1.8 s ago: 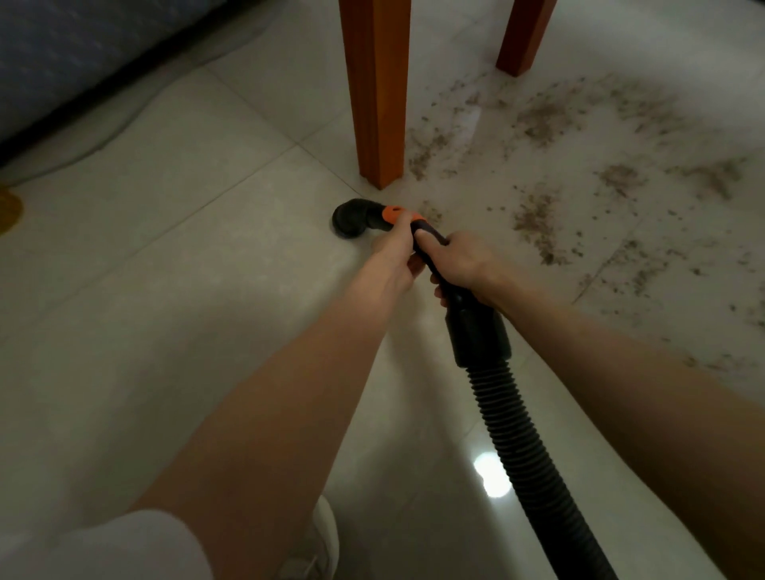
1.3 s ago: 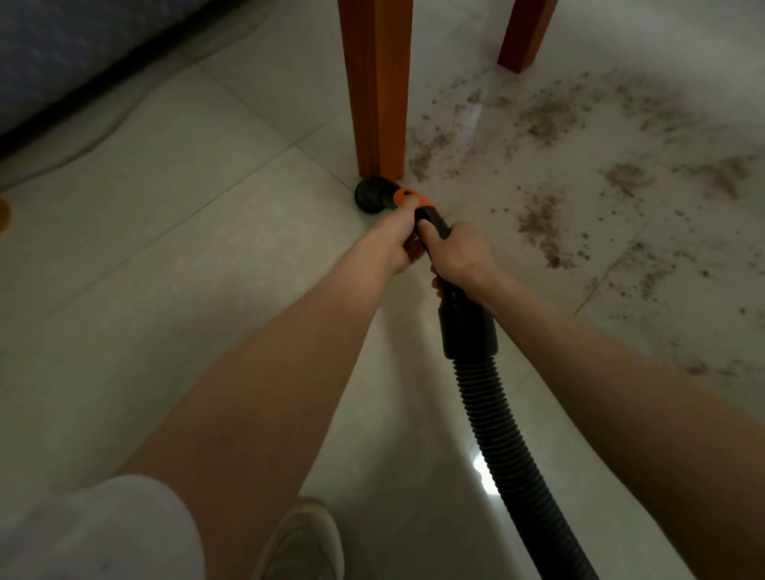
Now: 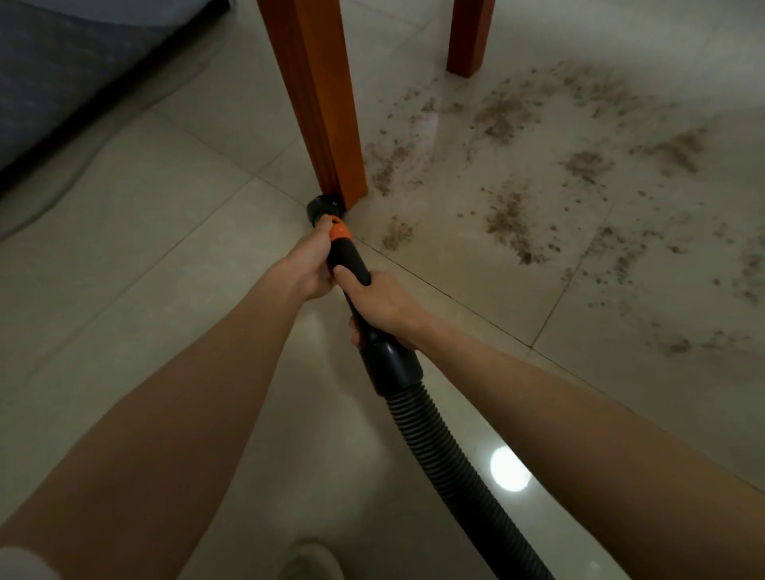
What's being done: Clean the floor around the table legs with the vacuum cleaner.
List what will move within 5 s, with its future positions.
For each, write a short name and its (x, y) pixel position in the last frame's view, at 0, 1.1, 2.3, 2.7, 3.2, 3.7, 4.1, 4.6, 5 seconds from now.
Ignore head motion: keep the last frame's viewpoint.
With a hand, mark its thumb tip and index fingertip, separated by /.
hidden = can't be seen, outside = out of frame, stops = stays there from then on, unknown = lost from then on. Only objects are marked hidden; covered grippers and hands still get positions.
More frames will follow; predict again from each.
black vacuum hose with orange-trimmed nozzle: (388, 360) (388, 432) (372, 399) (378, 399) (398, 386) (420, 367) (403, 374) (430, 357) (455, 353)
left hand: (332, 216)/(344, 245) (350, 254)/(349, 278) (395, 236)/(401, 271) (404, 232)/(412, 271) (427, 228)/(427, 260) (442, 213)/(443, 239) (411, 220)/(414, 243) (409, 208)/(419, 236) (427, 208)/(424, 230)
right hand: (333, 270)/(347, 297) (352, 307)/(359, 344) (391, 268)/(372, 292) (399, 266)/(381, 289) (427, 257)/(407, 278) (444, 246)/(421, 274) (422, 250)/(408, 278) (424, 245)/(405, 281) (443, 248)/(433, 283)

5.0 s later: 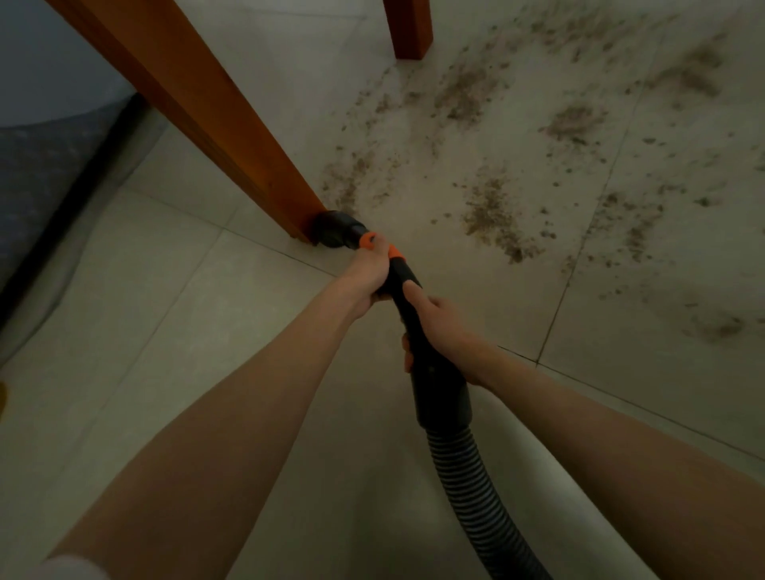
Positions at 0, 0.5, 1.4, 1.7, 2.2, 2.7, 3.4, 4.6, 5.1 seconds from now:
black vacuum hose with orange-trimmed nozzle: (440, 395) (431, 394) (438, 431) (427, 422) (440, 458) (440, 479) (456, 493) (467, 403) (471, 408)
left hand: (380, 235)/(389, 255) (360, 242)/(381, 265) (424, 241)/(434, 268) (451, 233)/(462, 265) (479, 253)/(483, 290) (508, 265)/(511, 306) (558, 287)/(558, 325) (486, 211)/(496, 247) (519, 212)/(523, 247)
right hand: (398, 283)/(398, 322) (368, 284)/(377, 334) (417, 295)/(407, 339) (432, 284)/(414, 324) (459, 309)/(436, 349) (484, 326)/(457, 363) (529, 349)/(485, 383) (488, 264)/(465, 306) (510, 268)/(491, 304)

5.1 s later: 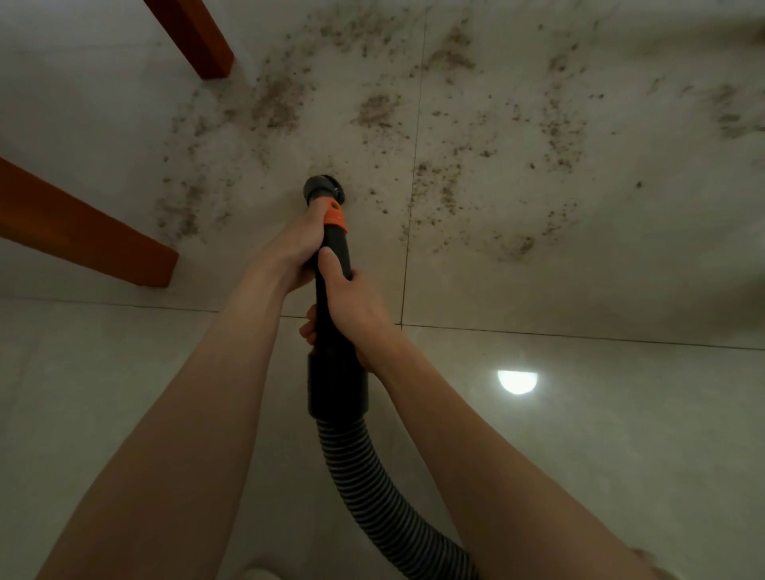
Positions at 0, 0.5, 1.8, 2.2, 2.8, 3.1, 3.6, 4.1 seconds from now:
black vacuum hose with orange-trimmed nozzle: (337, 385) (339, 391) (346, 489) (356, 487) (391, 426) (383, 446) (378, 509) (413, 474)
left hand: (330, 199)/(345, 228) (355, 202)/(365, 231) (379, 267)/(388, 284) (406, 272)/(417, 292) (418, 219)/(434, 249) (422, 237)/(437, 263) (442, 282)/(458, 316) (458, 258)/(477, 281)
right hand: (319, 250)/(315, 288) (336, 249)/(326, 286) (357, 323)/(334, 353) (392, 320)/(353, 349) (417, 273)/(389, 305) (415, 291)/(383, 323) (434, 342)/(387, 368) (454, 309)/(422, 344)

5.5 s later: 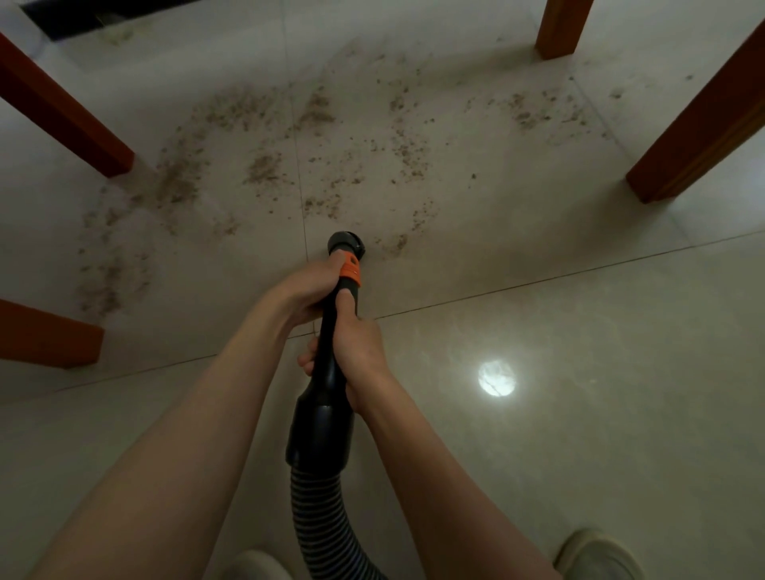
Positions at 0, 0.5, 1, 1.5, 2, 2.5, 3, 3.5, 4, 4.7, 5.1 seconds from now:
black vacuum hose with orange-trimmed nozzle: (320, 433) (324, 417) (337, 382) (337, 388) (316, 438) (326, 434) (339, 403) (332, 430) (351, 409) (396, 357) (383, 380)
left hand: (346, 256)/(358, 273) (344, 247)/(356, 263) (341, 225)/(353, 237) (355, 229)/(364, 238) (352, 258)/(362, 276) (367, 254)/(376, 277) (369, 236)/(379, 260) (383, 251)/(389, 277) (407, 241)/(414, 261) (437, 195)/(443, 218) (425, 213)/(439, 233)
right hand: (335, 291)/(310, 326) (335, 282)/(313, 313) (336, 252)/(325, 282) (347, 258)/(328, 287) (338, 294)/(312, 329) (357, 290)/(332, 325) (362, 267)/(340, 300) (373, 289)/(344, 319) (394, 274)/(369, 303) (433, 232)/(408, 256) (416, 252)/(390, 276)

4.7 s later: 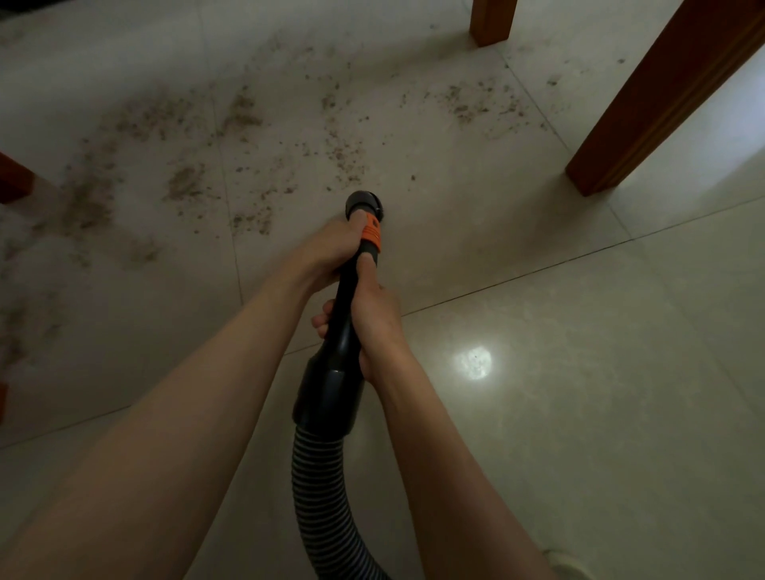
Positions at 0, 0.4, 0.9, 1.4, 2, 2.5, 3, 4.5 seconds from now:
black vacuum hose with orange-trimmed nozzle: (329, 398) (312, 429) (296, 434) (320, 382) (333, 365) (369, 357) (411, 335) (526, 315)
left hand: (362, 210)/(373, 235) (350, 232)/(366, 254) (313, 243)/(329, 264) (324, 208)/(339, 230) (309, 197)/(333, 217) (350, 187)/(365, 213) (420, 178)/(418, 206) (575, 167)/(554, 194)
right hand: (356, 256)/(331, 285) (338, 281)/(311, 312) (303, 286)/(279, 321) (320, 247)/(301, 279) (304, 242)/(303, 281) (348, 238)/(346, 281) (412, 211)/(402, 257) (572, 195)/(540, 236)

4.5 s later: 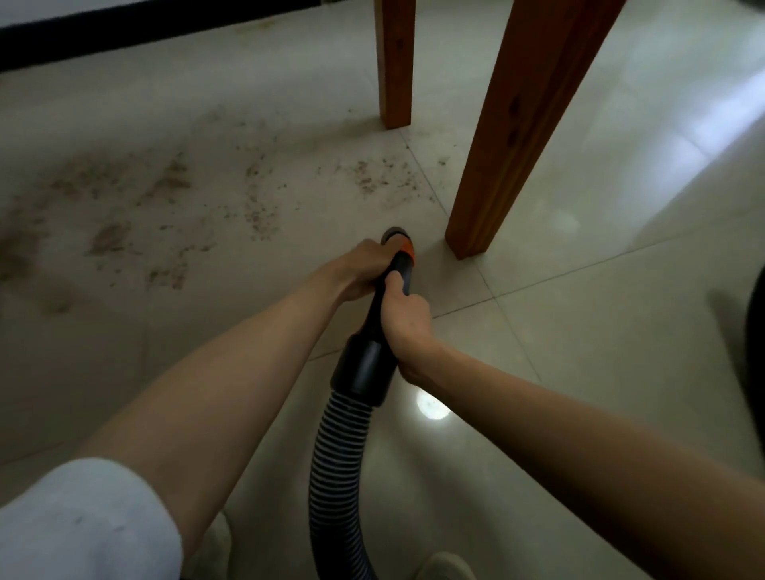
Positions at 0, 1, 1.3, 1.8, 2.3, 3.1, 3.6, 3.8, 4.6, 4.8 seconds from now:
black vacuum hose with orange-trimmed nozzle: (365, 370) (391, 291) (407, 280) (422, 276) (445, 273) (424, 271) (400, 264) (402, 263) (399, 251) (390, 249)
left hand: (398, 249)/(396, 267) (438, 188)/(440, 209) (440, 195)/(445, 210) (443, 194)/(450, 206) (449, 193)/(447, 210) (429, 192)/(427, 206) (403, 179)/(402, 198) (410, 178)/(413, 196) (410, 181)/(413, 178) (399, 176)/(400, 177)
right hand: (388, 273)/(381, 301) (418, 218)/(397, 235) (428, 206)/(411, 226) (436, 204)/(418, 229) (442, 205)/(429, 231) (418, 201)/(401, 230) (391, 193)/(371, 223) (399, 190)/(379, 216) (405, 182)/(390, 208) (392, 182)/(373, 207)

